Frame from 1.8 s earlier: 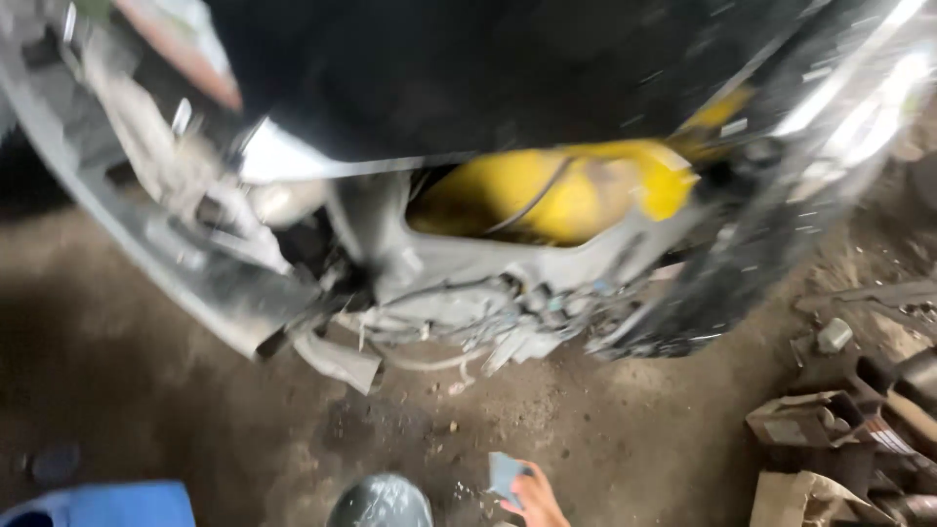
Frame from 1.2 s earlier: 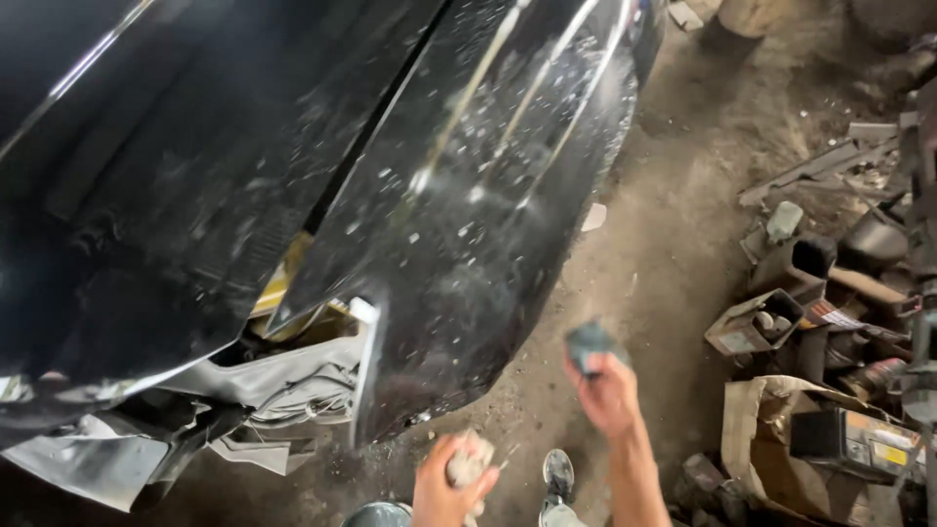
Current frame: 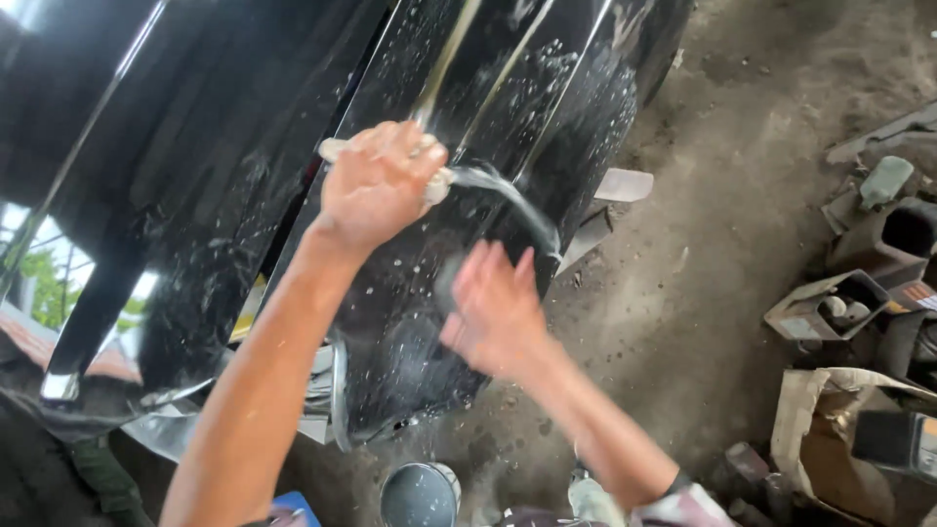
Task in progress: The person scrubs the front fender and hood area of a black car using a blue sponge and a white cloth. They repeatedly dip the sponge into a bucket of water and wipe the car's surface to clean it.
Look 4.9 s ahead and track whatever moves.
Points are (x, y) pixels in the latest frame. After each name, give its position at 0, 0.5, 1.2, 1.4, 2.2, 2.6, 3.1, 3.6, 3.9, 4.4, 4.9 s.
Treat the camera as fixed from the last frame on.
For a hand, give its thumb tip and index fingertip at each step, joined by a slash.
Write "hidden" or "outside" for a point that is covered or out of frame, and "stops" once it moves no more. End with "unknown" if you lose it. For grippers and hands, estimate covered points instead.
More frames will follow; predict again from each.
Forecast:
blue-gray sanding sponge: (457, 287) (565, 181) (512, 327) (470, 360) (558, 277) (541, 259) (540, 175) (542, 148) (543, 131) hidden hidden
crumpled white cloth: (410, 168) (412, 154) (410, 149) (417, 143) (412, 147) (416, 136) (492, 12) (404, 74) (410, 53) (415, 37) (423, 36)
left hand: (433, 180)/(438, 154) (439, 223)/(435, 143) (442, 187)/(423, 138) (448, 182)/(427, 131) (454, 172)/(428, 117) (451, 142)/(435, 128) (499, 31)/outside (450, 65)/(408, 52) (463, 51)/(417, 41) (463, 27)/(414, 24) (469, 23)/(425, 14)
right hand: (462, 310)/(486, 242) (523, 221)/(557, 174) (474, 361)/(524, 321) (448, 383)/(477, 345) (542, 268)/(589, 232) (532, 257)/(573, 210) (549, 199)/(549, 141) (567, 136)/(563, 77) (533, 188)/(522, 122) (571, 94)/(567, 32) outside

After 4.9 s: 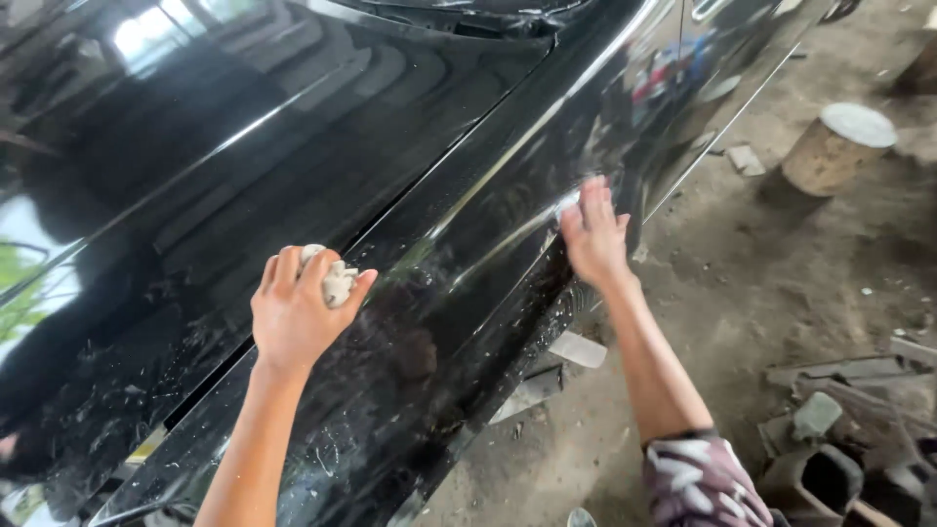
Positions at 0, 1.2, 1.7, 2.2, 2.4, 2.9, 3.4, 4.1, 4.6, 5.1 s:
blue-gray sanding sponge: hidden (427, 307) hidden hidden hidden (432, 235) (378, 343) (513, 149) (493, 162) (480, 161)
crumpled white cloth: (329, 275) (324, 279) (325, 278) (324, 279) (323, 277) (318, 278) (314, 281) (297, 296) (193, 407) (197, 403)
left hand: (369, 270)/(335, 261) (366, 270)/(331, 265) (366, 267)/(332, 268) (361, 264)/(328, 266) (361, 263)/(328, 267) (351, 263)/(323, 268) (336, 266)/(318, 272) (318, 281)/(303, 287) (234, 371)/(204, 377) (226, 374)/(197, 386)
right hand: (549, 231)/(567, 199) (451, 338)/(448, 285) (460, 315)/(460, 269) (480, 274)/(483, 228) (477, 249)/(504, 205) (432, 276)/(454, 218) (381, 329)/(386, 264) (485, 188)/(491, 140) (449, 223)/(451, 171) (451, 195)/(460, 161)

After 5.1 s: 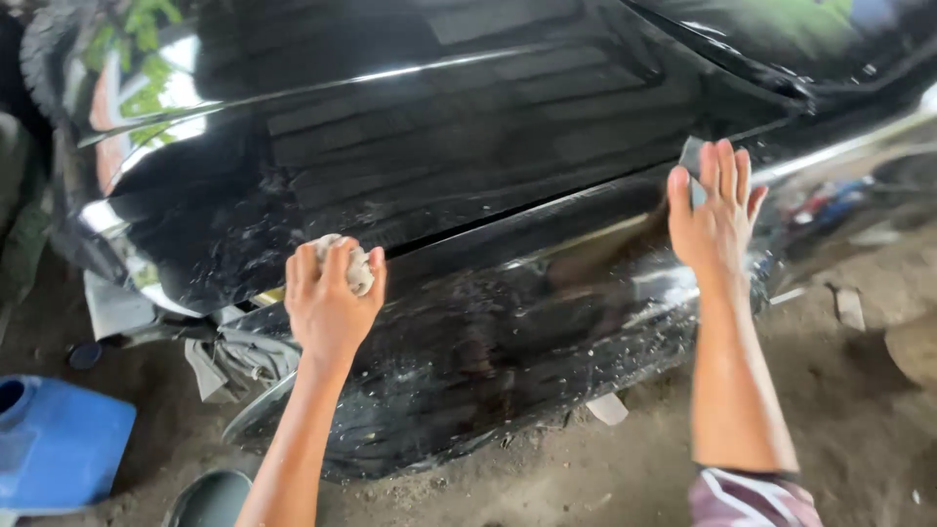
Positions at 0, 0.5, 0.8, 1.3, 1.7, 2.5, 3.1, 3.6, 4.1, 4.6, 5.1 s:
blue-gray sanding sponge: (697, 170) (751, 141) (604, 203) (707, 154) (827, 111) (788, 118) (786, 96) (725, 150) (821, 141) outside (933, 96)
crumpled white cloth: (347, 263) (339, 257) (332, 256) (489, 196) (546, 163) (556, 158) (557, 148) (548, 150) (533, 158) (526, 168) (531, 172)
left hand: (377, 252)/(354, 249) (364, 244)/(344, 240) (358, 240)/(340, 241) (523, 189)/(499, 184) (587, 154)/(556, 156) (586, 144)/(560, 146) (585, 136)/(561, 137) (576, 138)/(553, 138) (554, 149)/(536, 149) (546, 158)/(530, 161) (553, 160)/(536, 165)
right hand: (649, 189)/(673, 161) (671, 180)/(705, 147) (601, 228)/(628, 180) (703, 183)/(724, 134) (825, 141)/(850, 81) (785, 146)/(790, 101) (796, 126)/(823, 69) (750, 166)/(792, 118) (809, 150)/(889, 95) (874, 118)/(936, 64) (863, 133)/(933, 90)

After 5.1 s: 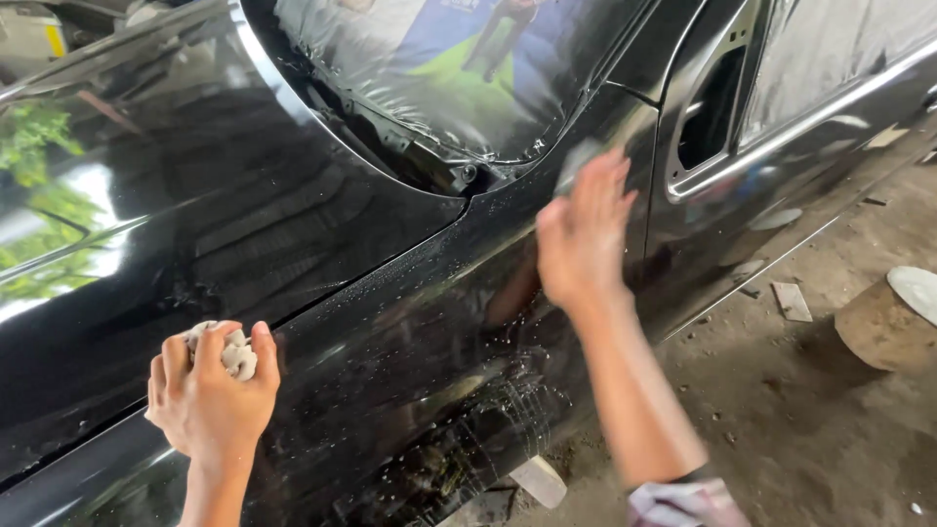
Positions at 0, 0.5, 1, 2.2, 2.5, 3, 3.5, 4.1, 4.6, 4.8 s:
blue-gray sanding sponge: (580, 173) (542, 236) (556, 274) (539, 213) (603, 129) (534, 202) (449, 324) (607, 217) (610, 201) (513, 310)
left hand: (253, 328)/(235, 340) (252, 331)/(235, 338) (233, 350)/(223, 354) (230, 356)/(225, 358) (229, 352)/(225, 353) (238, 336)/(229, 344) (245, 335)/(234, 344) (245, 342)/(237, 347) (237, 349)/(233, 352) (231, 351)/(226, 354)
right hand: (539, 218)/(579, 166) (524, 255)/(574, 204) (533, 280)/(580, 237) (523, 238)/(572, 183) (562, 169)/(608, 120) (514, 237)/(564, 189) (453, 322)/(489, 265) (567, 246)/(612, 211) (566, 236)/(613, 201) (514, 312)/(554, 261)

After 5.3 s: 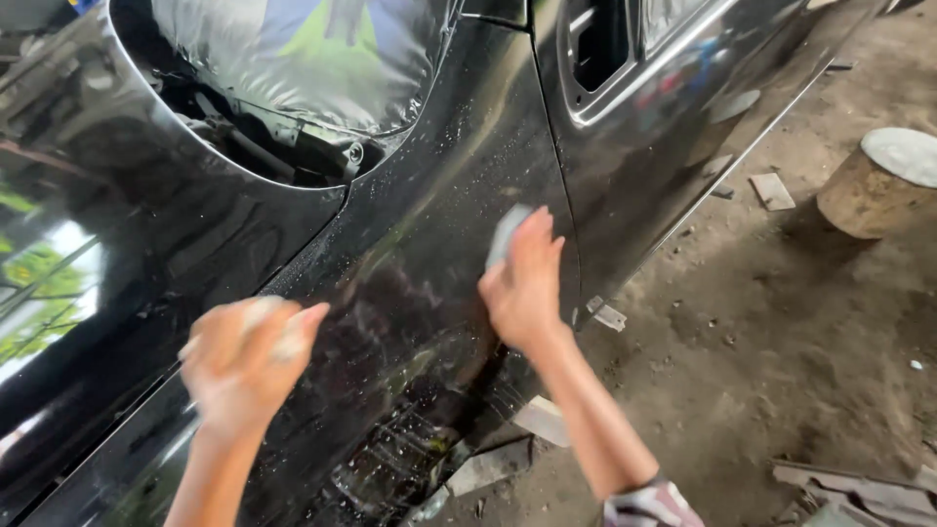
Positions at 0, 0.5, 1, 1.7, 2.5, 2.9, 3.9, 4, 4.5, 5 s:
blue-gray sanding sponge: (509, 237) (548, 228) (465, 320) (488, 242) (451, 214) (496, 129) (384, 268) (406, 265) (509, 185) (501, 241)
crumpled white cloth: (269, 328) (495, 148) (334, 240) (299, 253) stops
left hand: (317, 311)/(295, 313) (529, 151)/(524, 146) (385, 260)/(347, 238) (355, 276)/(305, 241) (351, 276)/(304, 243) (350, 278)/(304, 246) (350, 272)/(305, 240) (350, 272)/(304, 241) (351, 280)/(304, 248) (354, 283)/(308, 251)
right hand: (483, 282)/(516, 228) (518, 269)/(556, 230) (464, 326)/(501, 283) (472, 271)/(517, 233) (433, 255)/(470, 201) (480, 175)/(516, 128) (388, 277)/(414, 208) (405, 296)/(420, 228) (479, 224)/(497, 189) (466, 289)/(494, 241)

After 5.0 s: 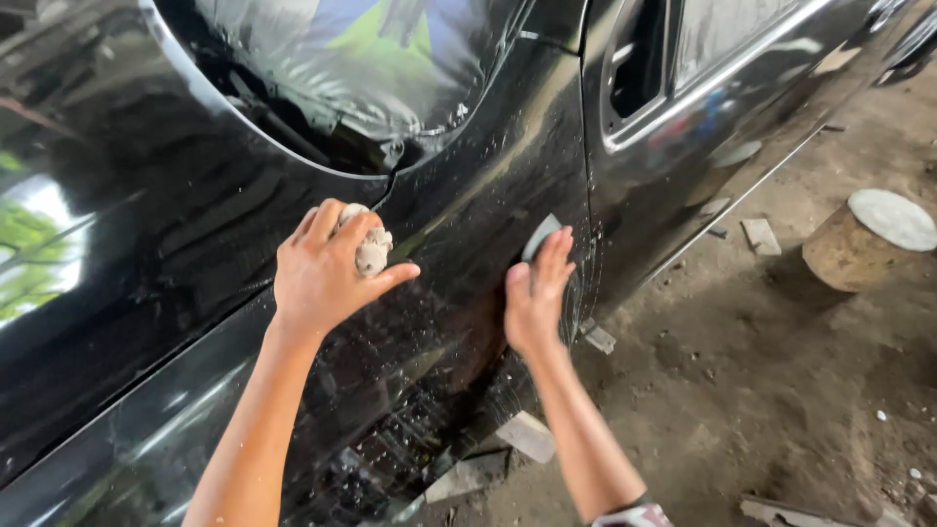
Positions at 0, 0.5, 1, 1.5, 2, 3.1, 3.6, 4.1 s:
blue-gray sanding sponge: (543, 243) (476, 337) (570, 304) (554, 340) (646, 302) hidden (394, 372) (365, 433)
crumpled white cloth: (366, 240) (365, 245) (365, 266) (518, 373) (461, 436) (163, 404) (154, 416) (146, 420)
left hand: (415, 271)/(373, 235) (414, 270)/(370, 236) (416, 276)/(385, 264) (552, 366)/(540, 372) (482, 423)/(479, 417) (225, 377)/(171, 379) (211, 385)/(155, 388) (206, 391)/(146, 395)
right hand: (503, 288)/(537, 242) (485, 336)/(514, 291) (607, 303)/(582, 286) (589, 350)/(591, 308) (619, 307)/(619, 279) (446, 349)/(451, 320) (421, 407)/(409, 357) (366, 456)/(352, 408)

